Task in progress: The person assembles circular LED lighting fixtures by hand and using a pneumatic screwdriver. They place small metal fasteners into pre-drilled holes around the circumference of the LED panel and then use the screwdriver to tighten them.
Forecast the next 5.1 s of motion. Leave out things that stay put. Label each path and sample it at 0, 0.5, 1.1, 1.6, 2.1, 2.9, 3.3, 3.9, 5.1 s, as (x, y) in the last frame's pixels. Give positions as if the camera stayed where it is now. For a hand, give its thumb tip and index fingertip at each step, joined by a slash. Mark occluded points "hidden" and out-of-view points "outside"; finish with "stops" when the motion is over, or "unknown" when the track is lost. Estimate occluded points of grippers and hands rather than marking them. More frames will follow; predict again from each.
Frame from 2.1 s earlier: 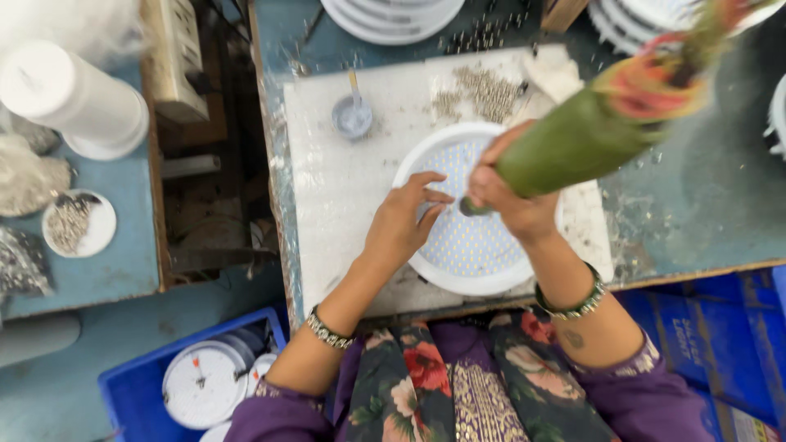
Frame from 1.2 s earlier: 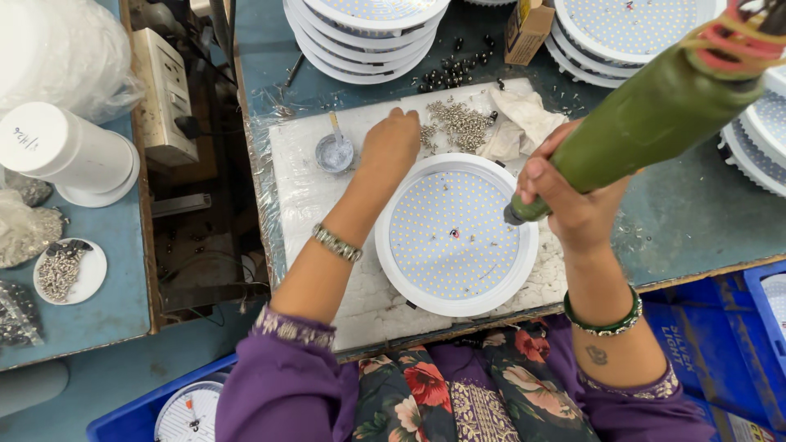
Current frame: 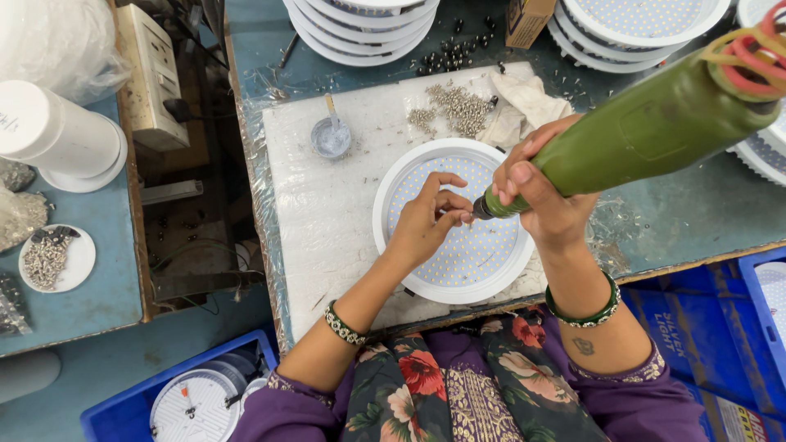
green powered screwdriver: (626, 135) (604, 156) (591, 175) (586, 174) (607, 163) (629, 163) (645, 193) (632, 199) (565, 216)
left hand: (464, 211)/(460, 184) (471, 216)/(471, 183) (470, 219)/(478, 183) (470, 215)/(477, 184) (454, 189)/(452, 163) (422, 146)/(419, 138) (461, 248)/(468, 243) (468, 250)/(476, 247) (453, 244)/(461, 207)
right hand: (517, 165)/(537, 152) (508, 171)/(529, 159) (503, 181)/(525, 169) (501, 178)/(520, 170) (516, 173)/(535, 162) (532, 177)/(551, 170) (522, 218)/(546, 198) (532, 218)/(550, 199) (482, 222)/(501, 207)

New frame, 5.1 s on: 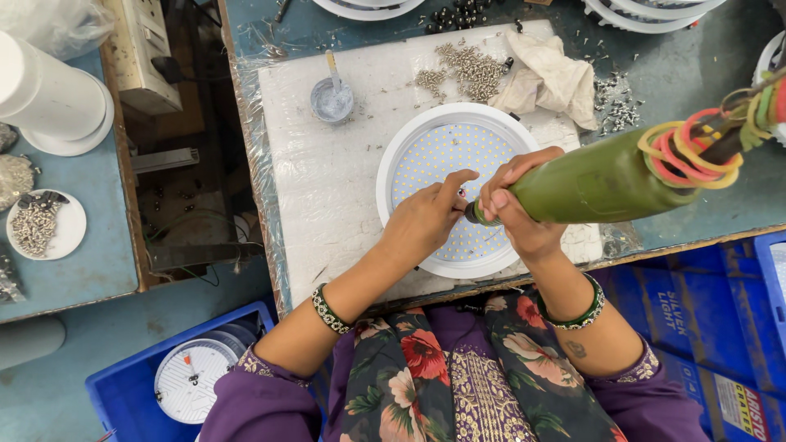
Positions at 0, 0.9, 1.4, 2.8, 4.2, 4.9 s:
green powered screwdriver: (589, 184) (685, 101) (703, 121) (635, 109) (564, 78) (551, 81)
left hand: (462, 214)/(472, 174) (427, 149)/(421, 120) (433, 99)/(434, 96) (465, 174)/(462, 140) (454, 160)/(453, 126) (450, 160)/(451, 128)
right hand: (496, 191)/(518, 174) (570, 127)/(590, 121) (581, 141)/(605, 133) (516, 130)/(543, 114) (481, 107)/(496, 94) (472, 109)/(487, 101)

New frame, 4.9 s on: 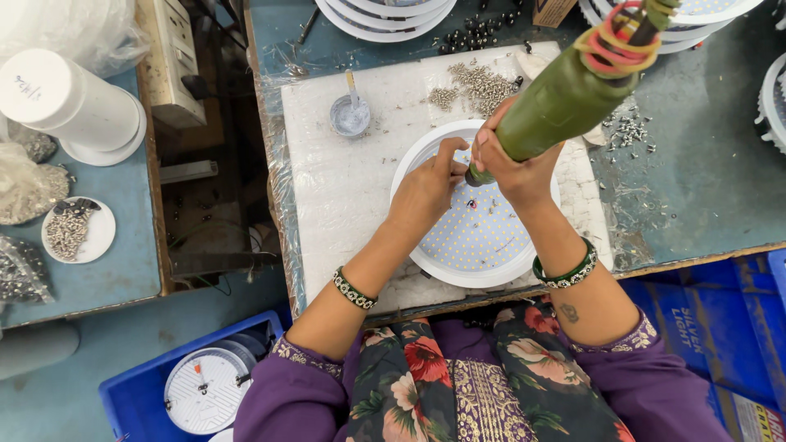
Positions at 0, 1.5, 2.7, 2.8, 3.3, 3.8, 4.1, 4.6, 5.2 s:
green powered screwdriver: (553, 108) (489, 100) (492, 84) (506, 74) (552, 117) (552, 122) (555, 119) (584, 106) (622, 92)
left hand: (457, 179)/(459, 149) (449, 176)/(458, 158) (439, 152)/(422, 146) (430, 184)/(413, 177) (378, 324)/(368, 320) (394, 335)/(388, 331) (396, 330)/(390, 326) (368, 274)/(364, 272) (462, 184)/(466, 174)
right hand: (479, 132)/(494, 125) (457, 135)/(474, 123) (462, 129)/(473, 113) (466, 121)/(477, 109) (497, 123)/(508, 122) (511, 115)/(527, 107) (511, 111)/(522, 109) (520, 112)/(533, 106) (528, 124)/(544, 116)

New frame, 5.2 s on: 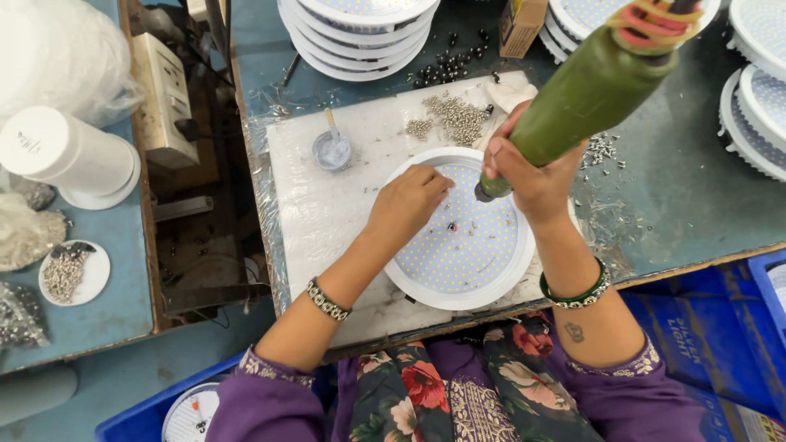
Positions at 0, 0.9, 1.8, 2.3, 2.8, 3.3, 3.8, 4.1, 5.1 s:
green powered screwdriver: (577, 104) (588, 75) (524, 96) (492, 89) (489, 89) (490, 100) (422, 83) (430, 82) (572, 29)
small silver screw: hidden (450, 184) (435, 169) hidden hidden hidden hidden hidden hidden
left hand: (444, 198)/(448, 188) (443, 184)/(443, 180) (431, 177)/(434, 167) (428, 169)/(433, 159) (433, 167)/(436, 155) (431, 168)/(436, 154) (423, 179)/(423, 157) (408, 188)/(411, 164) (429, 164)/(431, 152)
right hand: (496, 138)/(510, 130) (486, 117)/(504, 103) (455, 118)/(468, 111) (440, 110)/(449, 104) (441, 113)/(454, 96) (440, 124)/(449, 114) (419, 138)/(429, 116) (425, 136)/(439, 108) (489, 85)/(503, 67)

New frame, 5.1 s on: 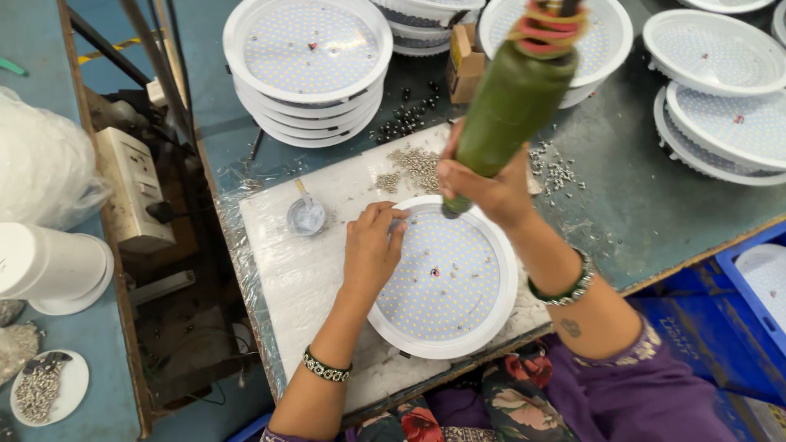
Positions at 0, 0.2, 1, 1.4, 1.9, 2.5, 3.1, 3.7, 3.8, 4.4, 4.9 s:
green powered screwdriver: (510, 110) (597, 81) (499, 149) (499, 158) (500, 168) (599, 198) (604, 198) (521, 210) (503, 215) (502, 227) (441, 246)
small silver screw: hidden hidden hidden hidden hidden hidden hidden (414, 300) (412, 303) (404, 308) (384, 307)
left hand: (404, 228)/(404, 216) (398, 212)/(394, 200) (368, 280)/(356, 262) (370, 290)/(354, 269) (376, 288)/(359, 268) (404, 255)/(399, 247) (406, 231)/(408, 231) (411, 305)/(398, 280) (409, 306)/(392, 282) (402, 311)/(384, 287) (383, 307)/(367, 276)
right hand: (443, 166)/(454, 148) (501, 137)/(520, 109) (479, 150)/(500, 120) (473, 149)/(490, 115) (483, 187)/(496, 150) (525, 240)/(537, 220) (513, 252)/(524, 240) (437, 271)/(446, 248) (423, 277)/(432, 255) (417, 287)/(426, 266) (380, 291)/(388, 273)

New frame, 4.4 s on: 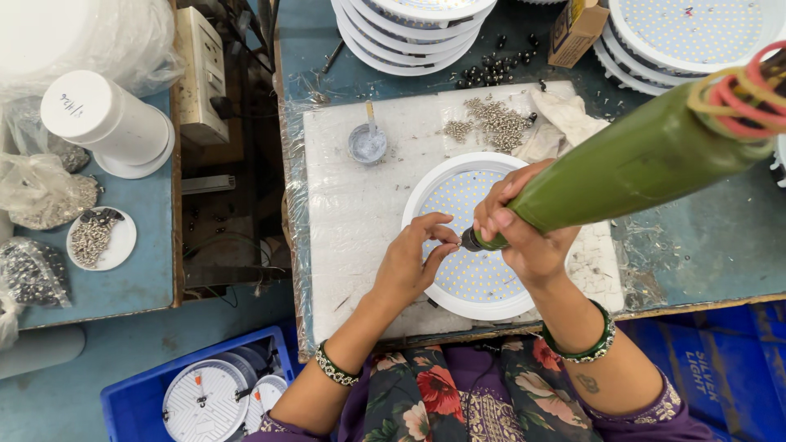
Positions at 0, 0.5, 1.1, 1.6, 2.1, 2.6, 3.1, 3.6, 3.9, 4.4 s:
green powered screwdriver: (620, 163) (527, 182) (492, 180) (470, 185) (469, 182) (444, 204) (550, 139) outside outside (700, 119)
small silver screw: (459, 244) (438, 239) hidden hidden hidden hidden hidden hidden hidden hidden
left hand: (455, 248)/(446, 217) (435, 240)/(431, 202) (408, 238)/(417, 210) (412, 222)/(406, 213) (412, 220)/(410, 213) (410, 219)/(415, 213) (417, 216)/(408, 206) (520, 239)/(521, 224) (523, 238)/(519, 232) (527, 213)/(527, 205)
right hand: (499, 212)/(515, 192) (449, 215)/(462, 198) (427, 212)/(436, 200) (412, 209)/(424, 214) (411, 211)/(423, 209) (404, 230)/(410, 218) (478, 198)/(487, 182) outside (704, 158)/(698, 141) (617, 176)/(620, 164)

